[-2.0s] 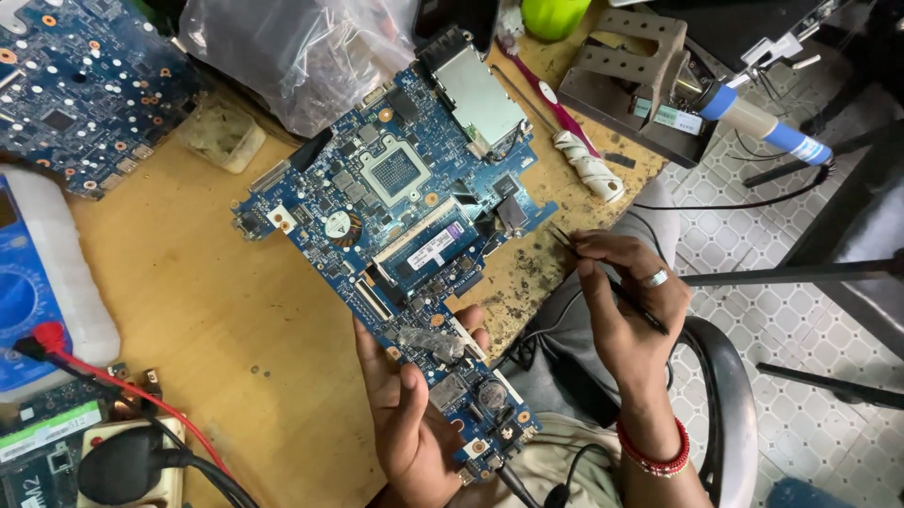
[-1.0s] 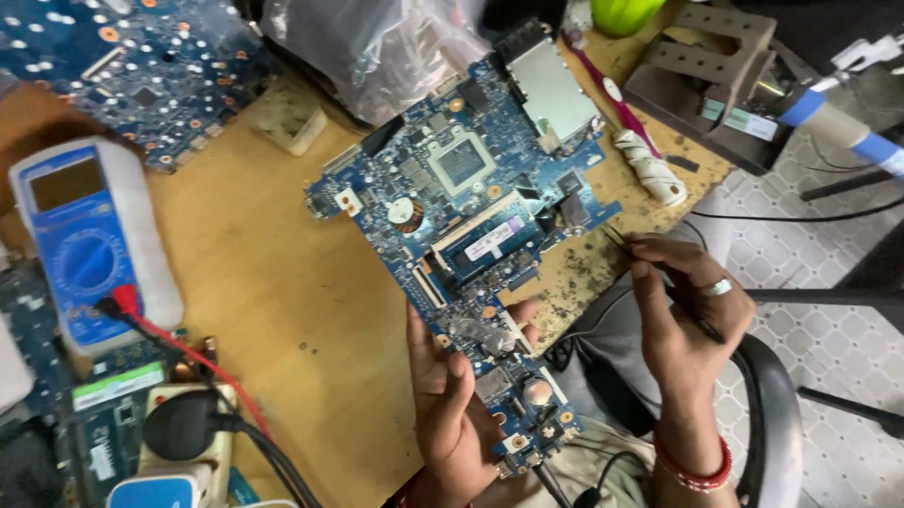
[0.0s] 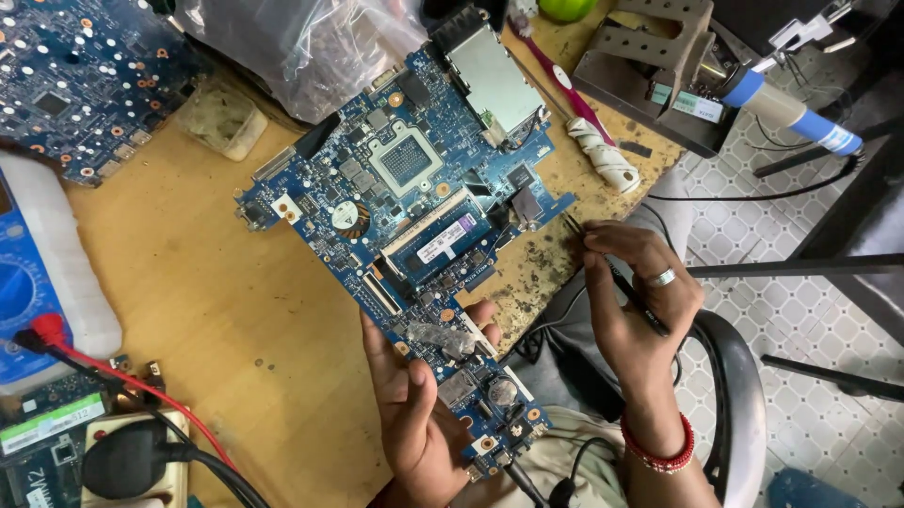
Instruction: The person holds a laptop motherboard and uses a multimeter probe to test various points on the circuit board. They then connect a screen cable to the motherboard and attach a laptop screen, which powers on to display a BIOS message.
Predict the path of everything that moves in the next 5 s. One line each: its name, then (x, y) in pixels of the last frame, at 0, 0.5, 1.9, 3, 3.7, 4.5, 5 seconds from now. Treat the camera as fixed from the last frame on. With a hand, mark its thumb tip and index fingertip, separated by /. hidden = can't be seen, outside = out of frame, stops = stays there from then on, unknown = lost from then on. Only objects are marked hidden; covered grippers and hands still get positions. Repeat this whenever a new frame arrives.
black tweezers: (619, 278) (620, 279) (617, 274) (602, 283) (601, 285) (654, 284) (655, 290)
right hand: (592, 246)/(587, 250) (592, 250)/(589, 252) (589, 248)/(584, 246) (584, 259)/(590, 258) (575, 261)/(582, 261) (652, 256)/(647, 261) (645, 256)/(643, 259)

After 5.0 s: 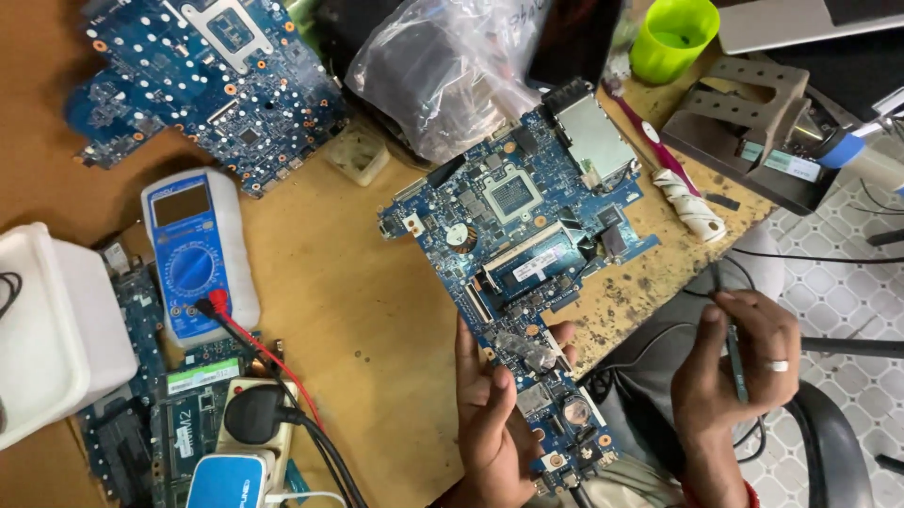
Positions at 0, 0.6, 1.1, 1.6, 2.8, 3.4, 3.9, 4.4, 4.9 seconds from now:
black tweezers: (732, 339) (757, 340) (824, 395) (675, 260) (630, 312) stops
left hand: (508, 380)/(466, 311) (508, 383)/(466, 321) (513, 395)/(473, 322) (516, 386)/(471, 325) (527, 384)/(479, 314) (531, 393)/(488, 311) (532, 365)/(485, 306) (527, 370)/(479, 310) (524, 366)/(480, 308)
right hand: (722, 303)/(720, 306) (726, 304)/(748, 305) (839, 359)/(785, 313) (632, 285)/(653, 323) (506, 158)/(435, 158) (471, 190)/(428, 188) (449, 203)/(429, 211) (447, 208)/(430, 216) (452, 197)/(434, 207)

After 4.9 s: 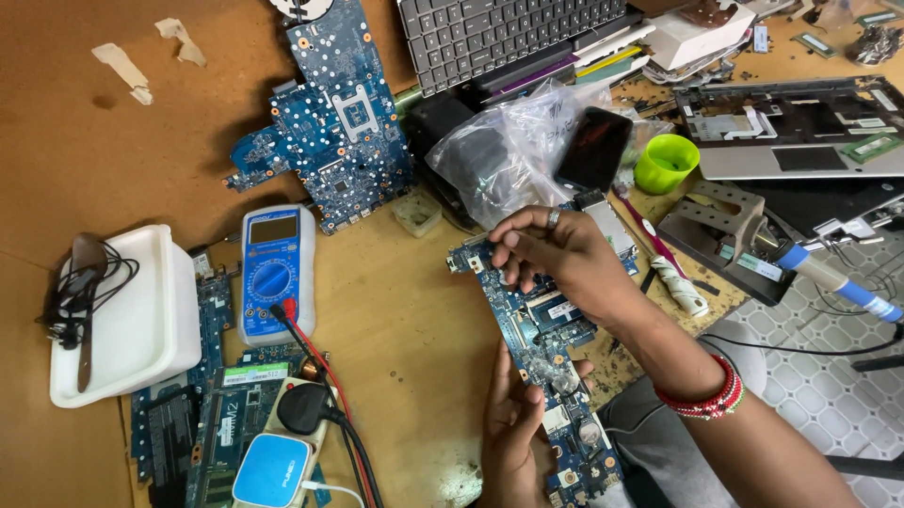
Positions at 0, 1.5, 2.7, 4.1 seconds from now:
blue laptop motherboard with RAM stick: (541, 296) (552, 294) (548, 307) (546, 330)
left hand: (535, 391)/(499, 346) (528, 403)/(501, 346) (528, 416)/(507, 350) (514, 404)/(591, 422)
right hand: (506, 237)/(491, 244) (675, 366)/(663, 359) (492, 206)/(512, 212) (495, 235)/(519, 236)

